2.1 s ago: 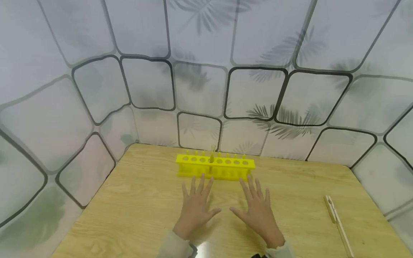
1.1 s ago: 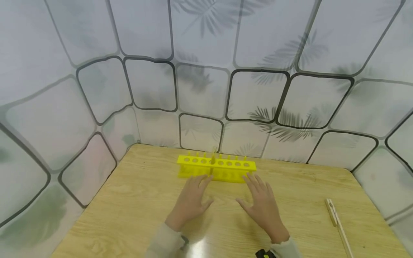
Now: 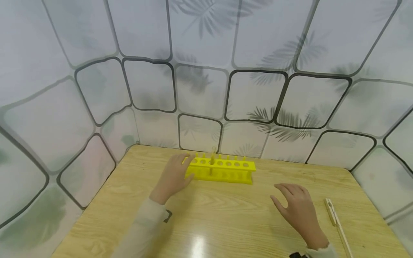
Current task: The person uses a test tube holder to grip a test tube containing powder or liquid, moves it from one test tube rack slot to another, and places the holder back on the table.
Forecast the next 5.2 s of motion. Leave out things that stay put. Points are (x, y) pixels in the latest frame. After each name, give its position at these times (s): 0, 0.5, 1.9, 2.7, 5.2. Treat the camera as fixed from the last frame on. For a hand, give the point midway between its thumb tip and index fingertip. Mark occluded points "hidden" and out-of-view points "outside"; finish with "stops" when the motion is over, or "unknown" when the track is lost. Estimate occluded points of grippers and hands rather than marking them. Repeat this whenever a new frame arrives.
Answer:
left hand: (194, 165) (193, 164) (187, 160) (190, 160) (191, 160)
right hand: (273, 191) (294, 196) (330, 207) (327, 214) (334, 224)

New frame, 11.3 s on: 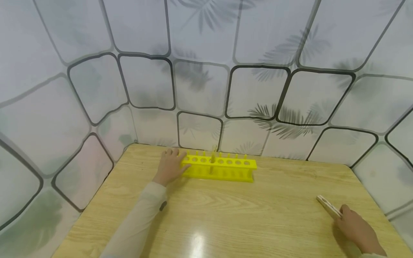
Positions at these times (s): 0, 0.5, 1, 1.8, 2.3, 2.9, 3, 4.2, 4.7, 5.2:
wooden test tube holder: hidden hidden (334, 209) (336, 206) (335, 206) (336, 206) (336, 206) (332, 201) (330, 195) (326, 188)

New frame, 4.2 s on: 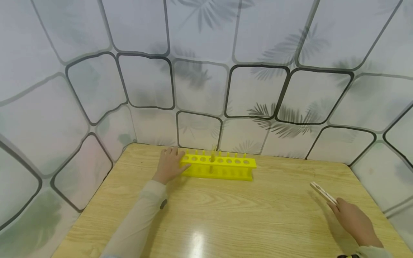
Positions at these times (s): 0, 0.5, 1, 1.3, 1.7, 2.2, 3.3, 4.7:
wooden test tube holder: (331, 199) (329, 193) (325, 186) (322, 180) (315, 171) (305, 163) (294, 159) (269, 144)
right hand: (332, 207) (330, 202) (326, 196) (322, 191) (316, 181) (307, 173) (296, 168) (273, 153)

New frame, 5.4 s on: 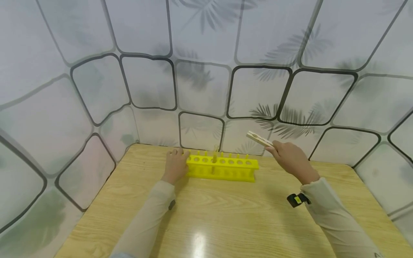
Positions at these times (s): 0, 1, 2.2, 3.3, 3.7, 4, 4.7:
wooden test tube holder: (267, 143) (259, 138) (242, 137) (234, 141) stops
right hand: (271, 152) (264, 147) (248, 145) (239, 147) stops

